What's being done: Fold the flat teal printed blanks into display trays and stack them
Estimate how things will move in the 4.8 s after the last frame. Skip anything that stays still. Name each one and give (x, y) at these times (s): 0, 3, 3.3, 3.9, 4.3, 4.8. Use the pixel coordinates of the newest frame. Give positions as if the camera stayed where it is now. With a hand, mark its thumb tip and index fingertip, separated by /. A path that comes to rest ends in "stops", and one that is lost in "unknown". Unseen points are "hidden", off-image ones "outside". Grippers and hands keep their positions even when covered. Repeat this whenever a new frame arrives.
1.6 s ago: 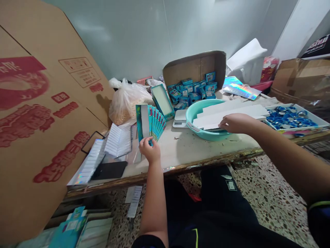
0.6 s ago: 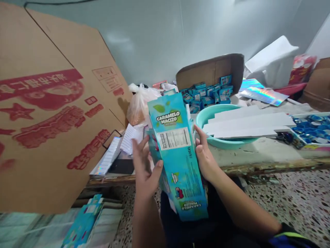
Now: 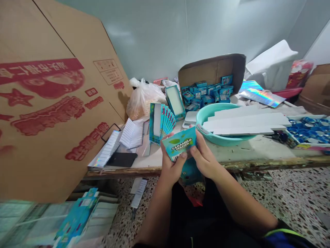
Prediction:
teal printed tray blank: (181, 146) (154, 133) (185, 155) (184, 154) (184, 154) (183, 151)
left hand: (183, 153)/(166, 136) (166, 154)/(153, 137) (187, 167)/(183, 155) (187, 171)/(183, 160) (183, 166)/(183, 158) (181, 161)/(174, 161)
right hand: (191, 150)/(186, 128) (179, 159)/(185, 166) (204, 158)/(195, 157) (189, 167)/(192, 156) (188, 166)/(192, 159) (185, 162)/(191, 160)

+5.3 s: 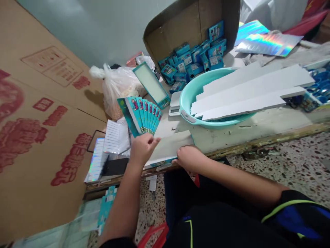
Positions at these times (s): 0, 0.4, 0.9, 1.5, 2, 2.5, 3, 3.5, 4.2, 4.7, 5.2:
teal printed tray blank: (169, 148) (168, 148) (170, 147) (171, 147) (170, 147) (170, 148) (173, 145) (173, 160) (148, 158) (175, 163) (181, 154)
left hand: (160, 138)/(155, 145) (157, 125)/(157, 116) (158, 125)/(158, 118) (158, 126)/(157, 119) (150, 112)/(147, 99) (150, 109)/(146, 97) (166, 142)/(163, 134) (163, 152)/(168, 148) (166, 188)/(171, 186) (118, 178)/(115, 168) (170, 153)/(170, 158)
right hand: (173, 162)/(182, 158) (173, 162)/(179, 158) (178, 158)/(179, 161) (179, 159)/(179, 162) (179, 159)/(179, 163) (179, 160)/(179, 163) (179, 159)/(182, 159) (181, 164)/(179, 161) (172, 170)/(164, 146) (164, 168)/(175, 163) (178, 172)/(174, 156)

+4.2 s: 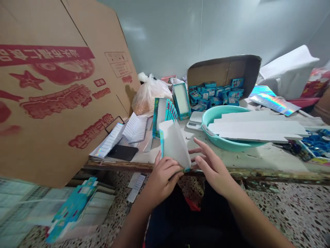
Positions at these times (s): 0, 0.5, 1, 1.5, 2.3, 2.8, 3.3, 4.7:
teal printed tray blank: (174, 145) (190, 161) (192, 159) (190, 159) (192, 160) (191, 160) (196, 162) (195, 145)
left hand: (183, 173)/(186, 175) (149, 149)/(147, 141) (183, 154)/(179, 160) (188, 157)/(182, 161) (192, 169)/(183, 166) (192, 170)/(181, 167) (194, 170)/(182, 168) (174, 162)/(173, 141)
right hand: (197, 156)/(194, 138) (179, 161)/(188, 162) (184, 175)/(184, 159) (189, 170)/(192, 159) (192, 169)/(200, 168) (194, 169)/(199, 167) (202, 155)/(202, 155) (216, 148)/(199, 130)

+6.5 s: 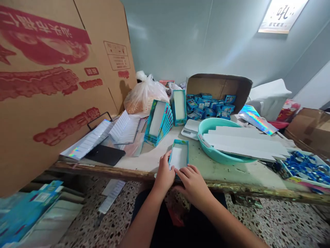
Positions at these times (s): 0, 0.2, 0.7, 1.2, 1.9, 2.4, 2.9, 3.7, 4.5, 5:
teal printed tray blank: (179, 157) (179, 158) (180, 158) (182, 119) (167, 118) (167, 121) (167, 115) (167, 109) stops
stack of nested teal trays: (158, 123) (158, 123) (158, 123) (161, 125) (165, 128) (165, 126) (166, 121) (167, 113) stops
left hand: (173, 167)/(171, 152) (167, 158)/(167, 153) (174, 171)/(181, 168) unknown
right hand: (177, 183)/(173, 172) (179, 177)/(175, 178) (176, 194)/(170, 201) (166, 149)/(162, 149) (160, 140)/(164, 139) (155, 147)/(160, 144) (166, 137)/(164, 131) (171, 137)/(172, 134) (175, 140)/(173, 138) (174, 140)/(171, 139)

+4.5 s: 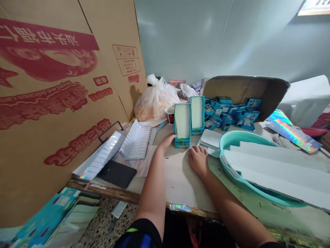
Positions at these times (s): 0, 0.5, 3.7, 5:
red and white paper cup: (171, 115) (169, 114) (167, 153) (159, 128)
left hand: (175, 133)/(175, 132) (176, 111)/(169, 107) (171, 157)/(150, 131) (189, 148)/(190, 144)

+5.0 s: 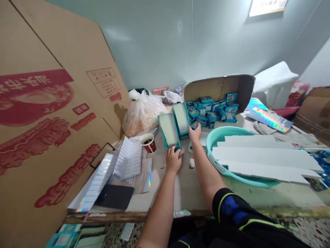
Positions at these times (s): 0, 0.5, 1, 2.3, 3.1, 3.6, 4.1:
teal printed tray blank: (169, 131) (164, 127) (164, 126) (164, 124) (172, 121) (172, 121) hidden
stack of nested teal trays: (170, 134) (164, 129) (165, 129) (164, 127) (171, 125) (171, 125) hidden
teal printed tray blank: (264, 161) (264, 161) (264, 161) (264, 161) (255, 154) (258, 149) (197, 134)
left hand: (182, 154)/(182, 150) (173, 147)/(175, 142) (172, 146)/(174, 138) (172, 142)/(174, 136) (253, 169)/(253, 166) (248, 157)/(244, 156) (227, 179)/(193, 131)
right hand: (189, 127)/(196, 122) (185, 134)/(188, 128) (183, 135)/(187, 129) (180, 135)/(187, 127) (276, 175)/(272, 170) (279, 157)/(274, 161) (322, 169)/(298, 173)

